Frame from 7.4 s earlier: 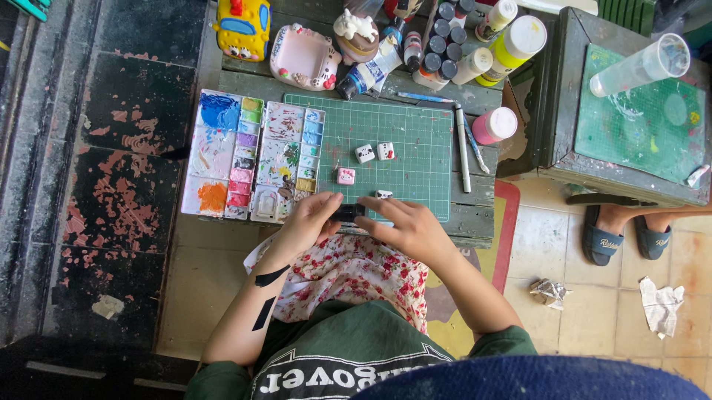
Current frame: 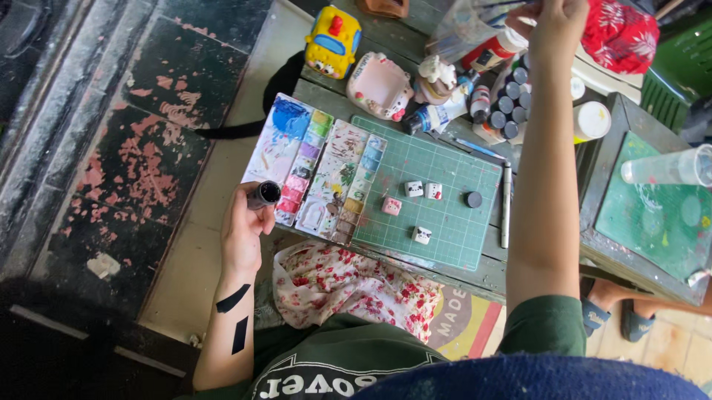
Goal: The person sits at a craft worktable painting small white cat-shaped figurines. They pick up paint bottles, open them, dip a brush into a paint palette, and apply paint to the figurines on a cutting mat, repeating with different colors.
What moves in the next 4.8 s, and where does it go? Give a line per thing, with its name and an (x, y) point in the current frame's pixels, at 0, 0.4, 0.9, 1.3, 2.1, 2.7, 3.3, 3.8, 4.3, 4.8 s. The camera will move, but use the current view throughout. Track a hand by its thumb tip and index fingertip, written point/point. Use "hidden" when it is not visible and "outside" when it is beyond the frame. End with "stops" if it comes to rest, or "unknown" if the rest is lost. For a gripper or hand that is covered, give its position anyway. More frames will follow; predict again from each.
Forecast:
small black paint bottle: (264, 196) (262, 203) (275, 205) (285, 209) (302, 214) (299, 207) (298, 210) (225, 200) (238, 193) (241, 197)
thin blue-handled paintbrush: hidden (567, 36) (560, 96) (396, 242) (355, 244) (386, 214) (374, 210) (370, 179) (356, 152) (344, 149)
left hand: (238, 193)/(263, 191) (239, 196)/(264, 194) (253, 188)/(283, 189) (263, 191)/(296, 189) (280, 193)/(311, 195) (275, 191)/(307, 195) (274, 192)/(304, 196) (199, 193)/(230, 190) (211, 186)/(241, 185) (214, 188)/(243, 187)

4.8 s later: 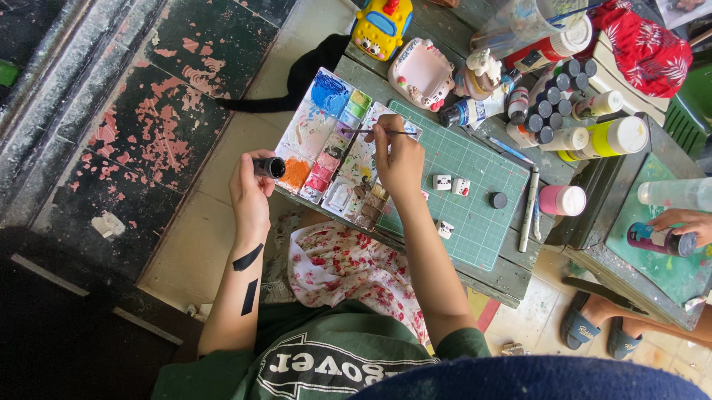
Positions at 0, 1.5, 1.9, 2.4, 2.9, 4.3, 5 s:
small black paint bottle: (269, 168) (279, 170) (279, 170) (281, 169) (280, 170) (412, 172) (438, 145)
thin blue-handled paintbrush: (380, 132) (387, 132) (389, 127) (390, 135) (394, 125) (537, 201) (498, 224)
left hand: (245, 155)/(273, 159) (255, 159)/(282, 163) (256, 159)/(282, 163) (257, 159)/(283, 163) (258, 158)/(283, 162) (406, 185)/(408, 167) (434, 157)/(438, 131)
right hand: (380, 125)/(382, 126) (378, 127)/(378, 127) (386, 120)/(383, 124) (387, 128)/(383, 130) (388, 120)/(385, 125) (549, 209)/(544, 203) (500, 229)/(504, 229)

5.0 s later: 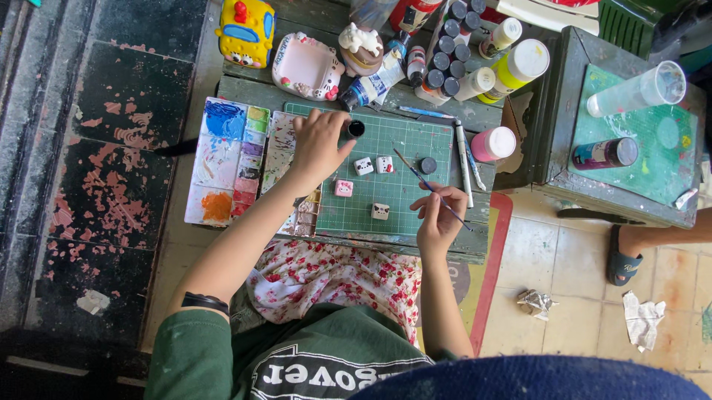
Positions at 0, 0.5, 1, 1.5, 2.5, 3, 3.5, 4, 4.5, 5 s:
thin blue-handled paintbrush: (432, 189) (364, 192) (275, 176) (235, 185) (474, 4) outside (309, 145) (302, 154) (299, 147) (295, 144)
left hand: (355, 143)/(347, 117) (364, 202)/(377, 201) (282, 197)/(286, 192) (237, 200)/(228, 194) (307, 164)/(320, 156) (174, 195)/(166, 184) (197, 193)/(193, 179) (200, 195)/(196, 181) (208, 194)/(196, 181) (209, 193)/(197, 181)
right hand: (435, 194)/(439, 192) (363, 204)/(373, 207) (381, 210)/(385, 201) (416, 199)/(417, 198) (482, 25)/(482, 28) outside (323, 142)/(319, 140) (305, 151)/(299, 151) (300, 146)/(294, 147) (295, 144)/(290, 143)

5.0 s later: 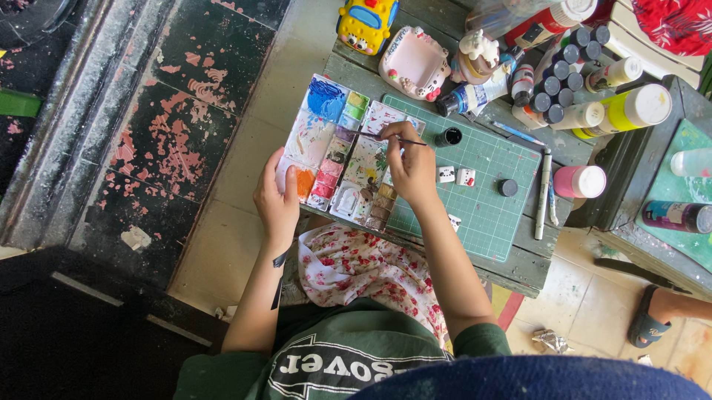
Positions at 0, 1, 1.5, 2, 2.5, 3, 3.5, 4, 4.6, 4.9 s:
small black paint bottle: (449, 137) (449, 137) (449, 137) (449, 137) (449, 137) (449, 137) (449, 137) (444, 173) (435, 223) (442, 228)
round black bottle cap: (507, 187) (507, 187) (507, 187) (507, 187) (507, 187) (507, 187) (507, 188) (459, 177) (454, 222) (455, 224)
thin blue-handled paintbrush: (389, 138) (384, 143) (385, 147) (386, 148) (418, 143) (547, 190) (541, 175) (500, 164) (490, 198) (484, 195)
left hand: (290, 167)/(281, 152) (290, 168)/(281, 152) (290, 168)/(281, 152) (290, 167)/(282, 152) (290, 167)/(281, 151) (324, 168)/(317, 151) (429, 157)/(428, 124) (435, 184)/(444, 159) (435, 209)/(425, 236) (445, 239)/(430, 219)
right hand: (389, 138)/(384, 136) (382, 142)/(380, 141) (383, 144)/(380, 143) (380, 146)/(376, 145) (432, 145)/(424, 142) (555, 203)/(549, 194) (497, 194)/(516, 194) (455, 190)/(482, 196) (461, 233)/(494, 234) (451, 226)/(478, 225)

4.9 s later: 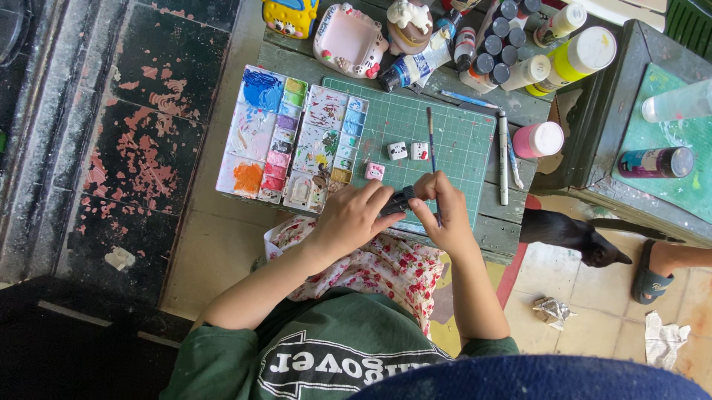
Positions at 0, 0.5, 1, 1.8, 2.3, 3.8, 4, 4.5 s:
small black paint bottle: (392, 203) (372, 196) (293, 174) (234, 173) (243, 176) (247, 180) (246, 179) hidden
round black bottle cap: (407, 198) (388, 194) (298, 168) (241, 171) (251, 173) (254, 176) (253, 176) hidden
thin blue-handled paintbrush: (434, 164) (429, 164) (528, 45) outside (341, 126) (332, 117) (334, 115) (339, 117)
left hand: (401, 215)/(385, 197) (374, 208)/(376, 181) (310, 180)/(300, 167) (255, 177)/(241, 161) (261, 175)/(245, 163) stops
right hand: (406, 201)/(432, 197) (387, 202)/(412, 199) (557, 51)/(531, 48) outside (344, 119)/(340, 126) (332, 111)/(325, 118) (332, 110)/(326, 117) (337, 112)/(330, 118)

